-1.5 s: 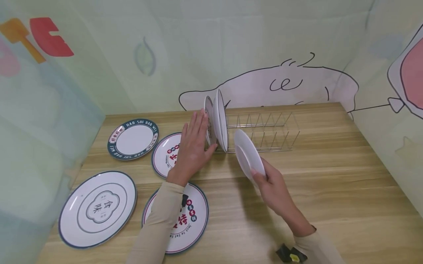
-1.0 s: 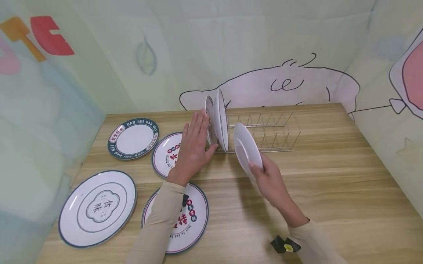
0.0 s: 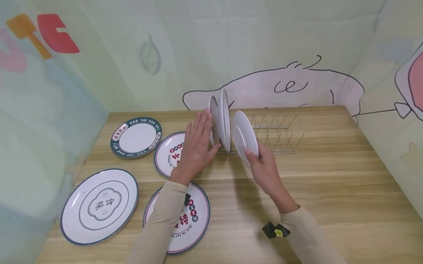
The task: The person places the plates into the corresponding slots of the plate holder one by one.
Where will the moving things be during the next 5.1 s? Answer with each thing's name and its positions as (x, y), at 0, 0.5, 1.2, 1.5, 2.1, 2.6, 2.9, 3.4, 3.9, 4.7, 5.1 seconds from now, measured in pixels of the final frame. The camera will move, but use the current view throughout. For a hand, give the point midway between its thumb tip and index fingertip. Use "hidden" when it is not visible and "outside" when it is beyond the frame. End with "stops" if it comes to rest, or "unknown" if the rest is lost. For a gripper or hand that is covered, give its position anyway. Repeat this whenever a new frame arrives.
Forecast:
small white plate with orange pattern: (245, 139) (243, 134) (241, 128) (240, 127) (239, 125) stops
right hand: (239, 144) (235, 137) (231, 130) (230, 128) (229, 125) (226, 122) (224, 121) (222, 123) (222, 124) (239, 122) (263, 123)

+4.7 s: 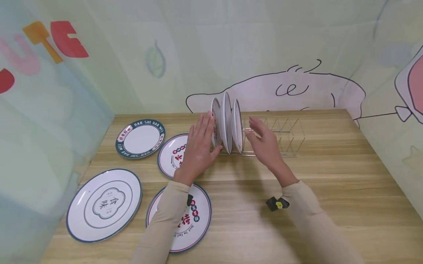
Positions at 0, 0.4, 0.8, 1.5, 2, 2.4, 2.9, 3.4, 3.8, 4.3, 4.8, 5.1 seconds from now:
right hand: (240, 124) (264, 125) (286, 127) (290, 132) (290, 135) (290, 135) (288, 135) (287, 135) unknown

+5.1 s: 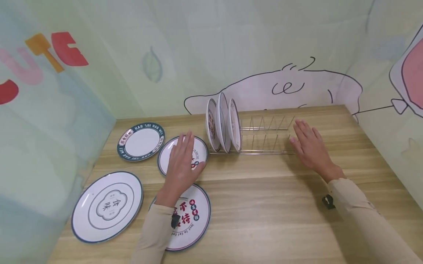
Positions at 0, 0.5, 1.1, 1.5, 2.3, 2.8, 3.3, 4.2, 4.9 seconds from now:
large white plate with flower outline: (107, 207) (107, 207) (107, 207) (107, 207) (107, 207) (107, 207) (107, 207) (109, 201) (111, 196)
left hand: (191, 148) (184, 161) (160, 170) (142, 177) (127, 196) (106, 208) (92, 211) (81, 214) (84, 207)

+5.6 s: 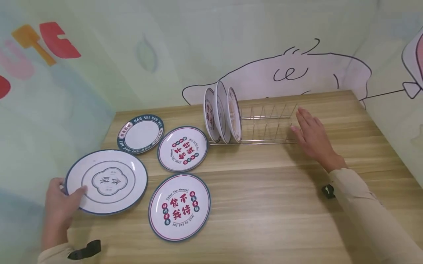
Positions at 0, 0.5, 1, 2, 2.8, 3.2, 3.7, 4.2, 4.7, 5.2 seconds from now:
large white plate with flower outline: (106, 181) (104, 179) (120, 186) (228, 186) (243, 156) (245, 146) (240, 143) (245, 134) (246, 128) (247, 123)
left hand: (72, 184) (66, 179) (84, 163) (211, 153) (231, 129) (232, 123) (226, 118) (232, 114) (236, 110) (235, 106)

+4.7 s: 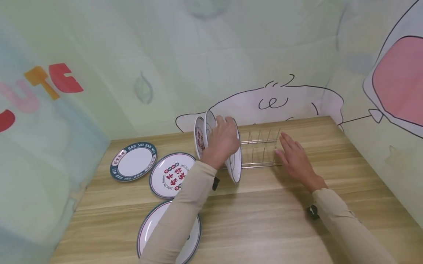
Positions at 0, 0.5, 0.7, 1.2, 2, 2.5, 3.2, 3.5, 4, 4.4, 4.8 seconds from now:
large white plate with flower outline: (233, 150) (234, 145) (234, 144) (235, 140) stops
left hand: (223, 133) (222, 130) (223, 129) (223, 128) (223, 124) (222, 123) (219, 117) (204, 118) (163, 128) (146, 145) (138, 154)

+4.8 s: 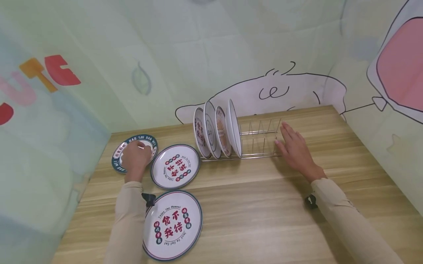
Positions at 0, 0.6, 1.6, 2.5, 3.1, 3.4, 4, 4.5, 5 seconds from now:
plate with teal lettered rim: (134, 153) (134, 153) (134, 153) (134, 153) (128, 154) (126, 155) (114, 155) (114, 146) (122, 141)
left hand: (138, 147) (134, 153) (124, 162) (118, 162) (110, 163) (106, 164) (93, 162) (88, 150) (94, 141)

